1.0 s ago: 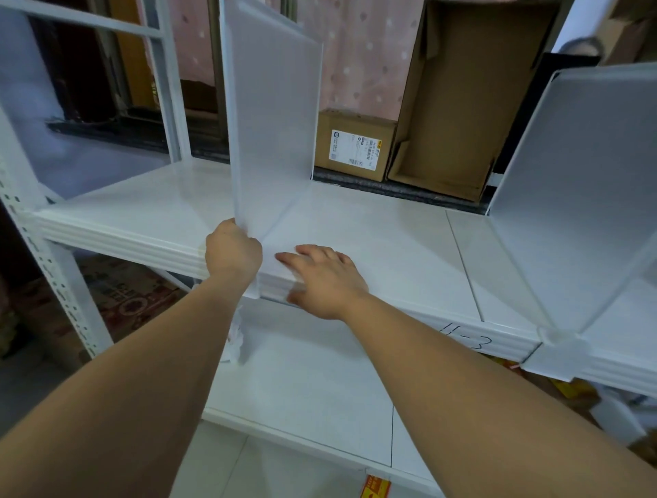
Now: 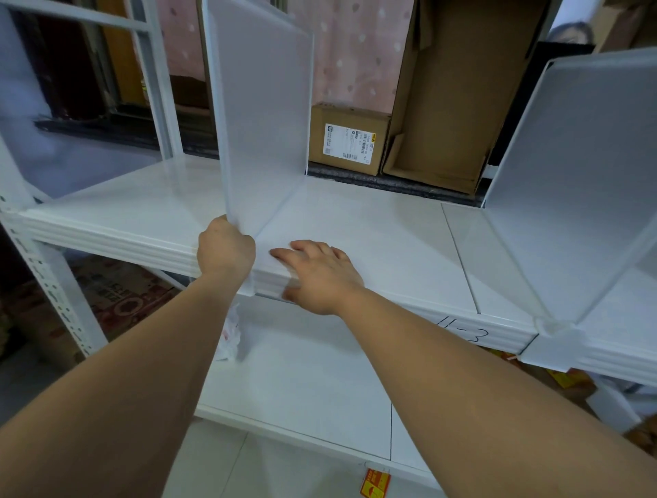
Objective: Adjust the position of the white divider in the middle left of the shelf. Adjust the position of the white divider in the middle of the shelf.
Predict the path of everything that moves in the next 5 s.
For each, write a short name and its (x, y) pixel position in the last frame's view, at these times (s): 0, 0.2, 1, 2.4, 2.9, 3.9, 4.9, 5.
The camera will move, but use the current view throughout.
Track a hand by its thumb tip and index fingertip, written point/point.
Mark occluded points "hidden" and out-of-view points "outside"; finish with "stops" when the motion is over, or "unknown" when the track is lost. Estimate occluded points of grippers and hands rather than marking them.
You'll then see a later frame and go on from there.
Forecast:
translucent white shelf divider: (266, 116) (267, 118) (262, 116) (269, 127) (269, 131) (269, 135) (287, 130) (287, 130)
translucent white shelf divider: (576, 183) (576, 183) (576, 183) (576, 183) (576, 183) (576, 183) (568, 179) (560, 189)
left hand: (234, 238)/(230, 230) (236, 240)/(229, 231) (234, 241)/(234, 234) (203, 16)/outside (214, 7)/outside (230, 47)/outside outside/(651, 167) (631, 233)/(609, 190)
right hand: (283, 288)/(273, 246) (283, 288)/(272, 246) (281, 287)/(273, 246) (282, 288)/(273, 245) (282, 288)/(272, 245) (357, 257)/(348, 252) outside outside

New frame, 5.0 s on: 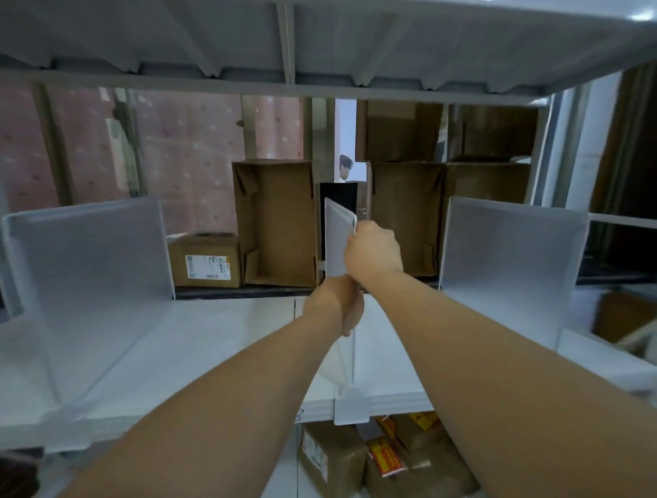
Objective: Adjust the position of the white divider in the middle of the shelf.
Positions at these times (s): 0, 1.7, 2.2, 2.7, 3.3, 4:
right hand: (356, 238)/(353, 238) (350, 331)/(351, 325) (346, 347)/(351, 341) (348, 348)/(352, 342) (346, 350)/(347, 354) (346, 351)/(352, 353)

